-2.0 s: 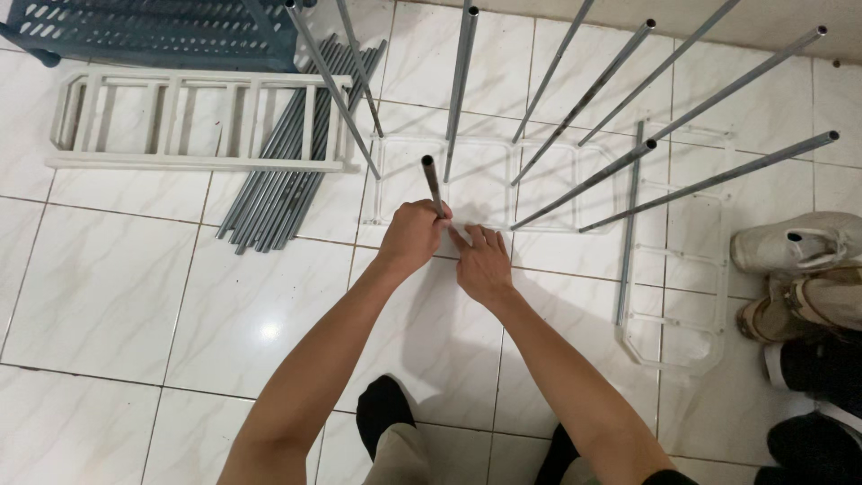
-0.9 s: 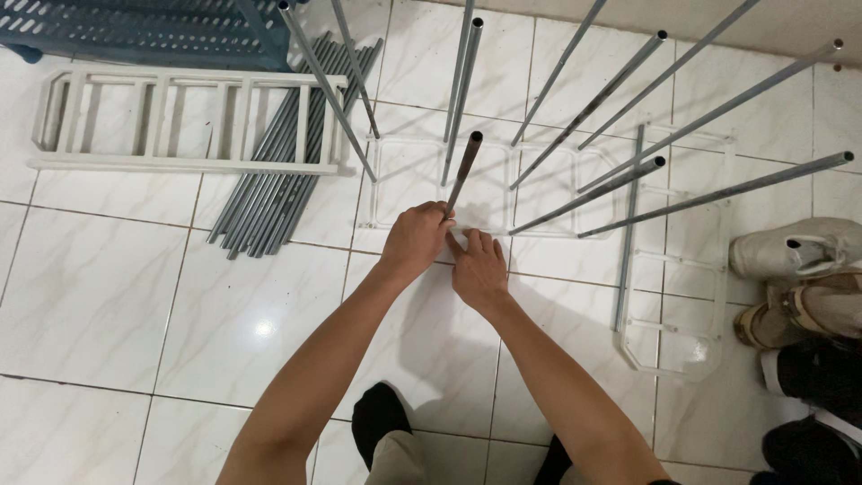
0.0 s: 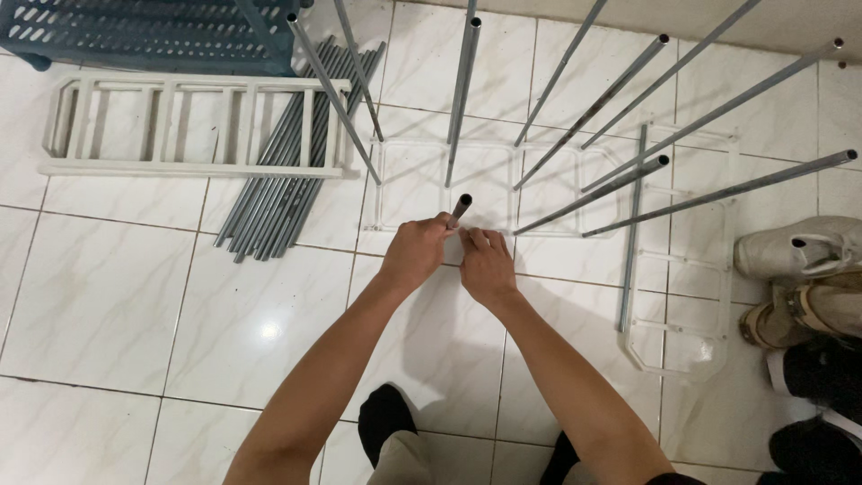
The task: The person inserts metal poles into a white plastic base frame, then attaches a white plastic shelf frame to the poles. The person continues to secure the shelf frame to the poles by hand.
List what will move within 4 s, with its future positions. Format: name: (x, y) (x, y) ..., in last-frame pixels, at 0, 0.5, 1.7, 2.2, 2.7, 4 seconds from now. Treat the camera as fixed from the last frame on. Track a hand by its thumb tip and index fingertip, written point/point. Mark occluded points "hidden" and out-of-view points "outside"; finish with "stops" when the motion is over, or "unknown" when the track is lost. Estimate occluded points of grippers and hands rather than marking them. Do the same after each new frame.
rust-stained gray metal pole: (458, 213) (470, 187) (477, 175) (482, 177) (487, 161) (471, 169)
left hand: (448, 229)/(451, 224) (453, 225)/(459, 211) (450, 218)/(455, 206) (456, 213)/(456, 208) (453, 217)/(459, 202) (514, 265)/(503, 256)
right hand: (468, 260)/(464, 232) (470, 256)/(463, 230) (484, 234)/(470, 228) (485, 233)/(474, 227) (485, 232)/(472, 227) (599, 290)/(592, 281)

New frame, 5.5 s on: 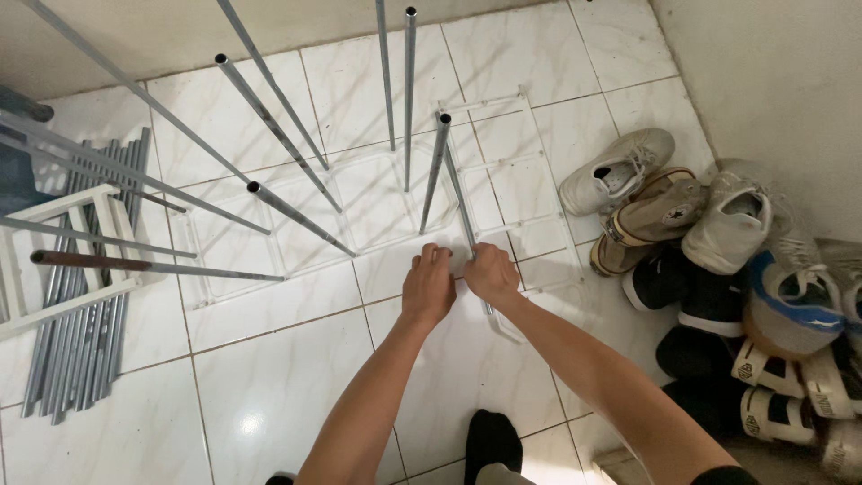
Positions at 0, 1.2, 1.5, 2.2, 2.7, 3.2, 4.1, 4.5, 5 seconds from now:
gray metal pole: (466, 224) (520, 175) (522, 180) (325, 261) (205, 289) (96, 272) (85, 289) (146, 304) (109, 283)
left hand: (447, 279)/(446, 255) (442, 274)/(451, 248) (401, 280)/(409, 272) (258, 329)/(271, 326) (224, 340)/(229, 336) (168, 324)/(170, 316) (161, 324)/(164, 318) (175, 324)/(175, 318) (153, 323)/(153, 307)
right hand: (473, 263)/(474, 252) (462, 252)/(472, 255) (420, 266)/(425, 264) (307, 324)/(303, 305) (321, 316)/(304, 288) (304, 339)/(287, 318) (253, 347)/(226, 327) (252, 347)/(228, 330) (248, 345)/(226, 311)

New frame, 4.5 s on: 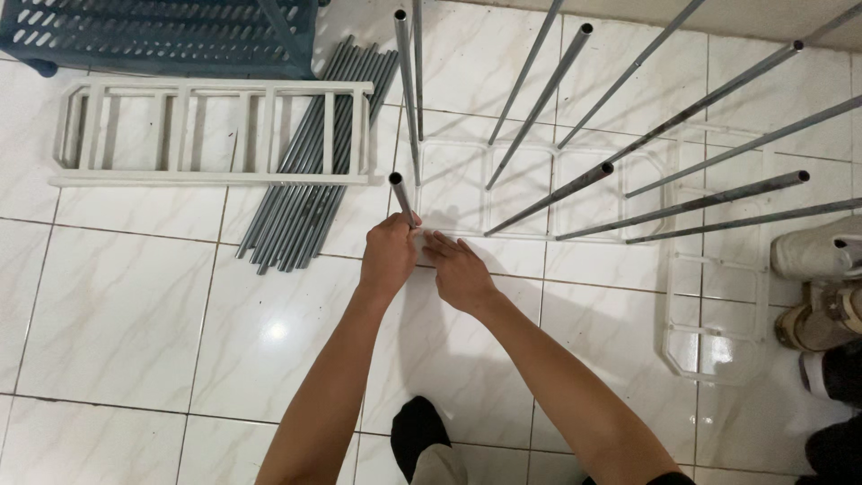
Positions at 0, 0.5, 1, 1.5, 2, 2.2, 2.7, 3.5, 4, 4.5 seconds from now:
gray metal pole: (403, 202) (397, 172) (396, 205) (399, 182) (400, 193) (406, 200) (401, 180) (400, 190) (395, 204) (395, 186)
left hand: (414, 228)/(416, 223) (413, 220)/(415, 206) (413, 229)/(413, 224) (417, 221)/(421, 207) (414, 222)/(415, 220) (418, 223)/(412, 222) (417, 221)/(419, 217) (416, 223)/(415, 223) stops
right hand: (445, 273)/(427, 251) (444, 270)/(436, 233) (450, 269)/(435, 235) (451, 269)/(437, 235) (451, 268)/(434, 234) (452, 271)/(436, 235) (450, 271)/(436, 235) (452, 269)/(435, 235) (453, 270)/(438, 236) (462, 272)/(442, 246)

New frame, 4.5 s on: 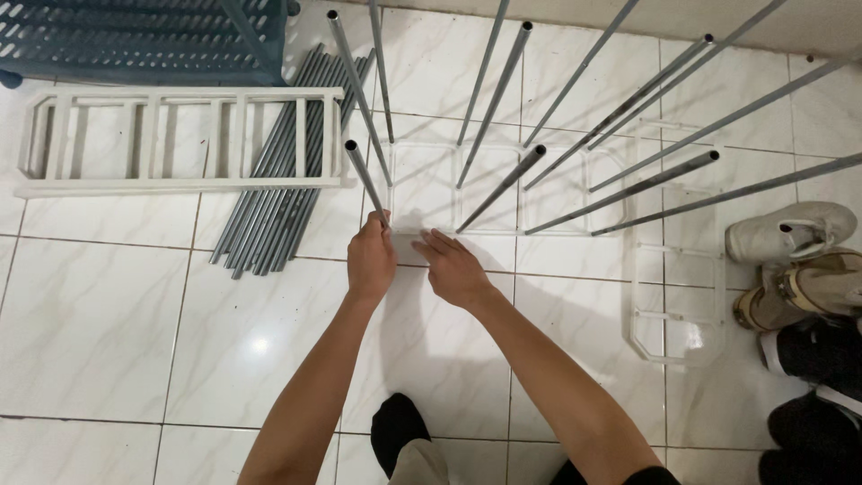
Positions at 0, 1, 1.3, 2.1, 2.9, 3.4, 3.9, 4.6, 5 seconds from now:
rust-stained gray metal pole: (500, 190) (500, 190) (506, 185) (510, 100) (499, 90) stops
gray metal pole: (368, 185) (355, 194) (350, 193) (358, 104) (379, 76) stops
white plastic base frame with poles: (508, 189) (508, 189) (516, 185) (521, 138) stops
white plastic shelf frame: (677, 247) (677, 247) (677, 247) (677, 247) (677, 247) (674, 235) (651, 255) (673, 229) (720, 189)
left hand: (386, 231)/(386, 218) (469, 242)/(461, 226) (467, 230)/(460, 228) (471, 178)/(464, 178) (530, 235)/(525, 232) (584, 281)/(580, 279) (593, 258)/(587, 246) (578, 252)/(582, 234) (668, 204)/(708, 174)
right hand: (437, 267)/(417, 243) (540, 245)/(548, 227) (542, 231)/(543, 227) (542, 183)/(544, 183) (678, 292)/(670, 272) (657, 309)/(654, 295) (618, 288)/(617, 282) (652, 243)/(656, 226) (669, 231)/(668, 215)

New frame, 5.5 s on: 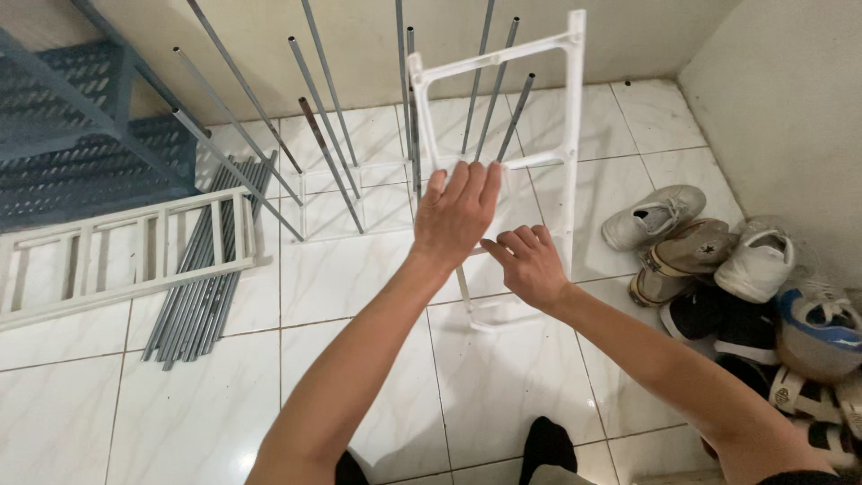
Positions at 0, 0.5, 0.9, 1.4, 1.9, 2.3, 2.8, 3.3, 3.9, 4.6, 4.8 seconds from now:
rust-stained gray metal pole: (333, 166) (333, 166) (333, 166) (333, 166) (333, 166) (333, 166) (333, 166) (333, 166) (333, 166) (322, 92) (320, 109)
gray metal pole: (238, 175) (238, 175) (238, 175) (238, 175) (238, 175) (238, 175) (238, 175) (238, 175) (238, 175) (218, 104) (214, 126)
white plastic base frame with poles: (400, 194) (400, 194) (400, 194) (400, 194) (400, 194) (400, 194) (400, 194) (400, 194) (400, 194) (406, 173) (405, 174)
white plastic shelf frame: (505, 195) (442, 197) (397, 216) (403, 260) (415, 278) (414, 271) (414, 269) (419, 262) stops
left hand: (479, 185)/(490, 162) (415, 225)/(408, 222) (359, 250)/(346, 248) (350, 280)/(339, 275) (372, 299)/(360, 294) (379, 303)/(362, 271) (379, 301)/(365, 264) (376, 261)/(366, 243) (365, 222)/(360, 217) (358, 208)/(353, 207) (359, 211)/(355, 203)
right hand: (510, 253)/(487, 242) (490, 248)/(476, 238) (459, 277)/(452, 251) (457, 305)/(439, 294) (465, 316)/(453, 307) (471, 298)/(471, 264) (482, 289)/(483, 260) (485, 251)/(485, 234) (483, 206)/(483, 201) (487, 200)/(488, 195) (487, 199)/(487, 193)

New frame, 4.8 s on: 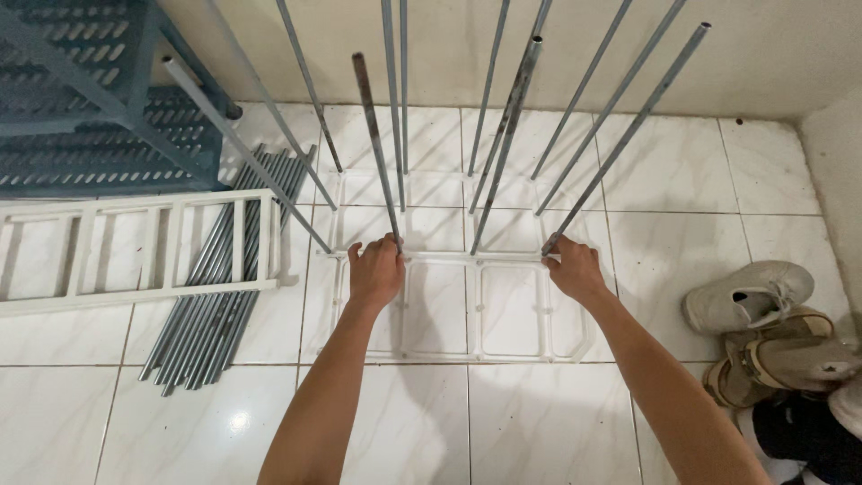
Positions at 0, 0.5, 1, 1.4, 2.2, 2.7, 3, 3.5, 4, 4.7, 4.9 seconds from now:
rust-stained gray metal pole: (380, 154) (382, 140) (366, 170) (342, 164) (282, 133) (329, 261) (352, 316) (377, 428) (410, 451) stops
gray metal pole: (248, 156) (243, 139) (233, 137) (209, 131) (58, 123) (55, 223) (116, 313) (173, 410) (248, 439) (249, 428) (244, 428)
white plastic base frame with poles: (455, 213) (455, 218) (453, 218) (456, 215) (468, 201) (461, 204) (465, 208) (466, 210) (464, 201) (468, 176) (470, 176)
left hand: (399, 256)/(397, 245) (415, 265)/(399, 250) (413, 265)/(396, 262) (412, 277)/(392, 267) (416, 302)/(385, 273) (409, 298)/(382, 268) (398, 284)/(391, 261) (403, 273)/(393, 255) (389, 254)/(391, 248) (387, 224)/(380, 223) (387, 218)/(382, 217)
right hand: (547, 259)/(549, 252) (532, 270)/(548, 245) (533, 267)/(552, 245) (543, 272)/(564, 249) (586, 282)/(608, 253) (602, 267)/(582, 252) (593, 276)/(585, 244) (591, 288)/(582, 242) (617, 240)/(588, 226) (615, 219)/(591, 210) (613, 219)/(587, 216)

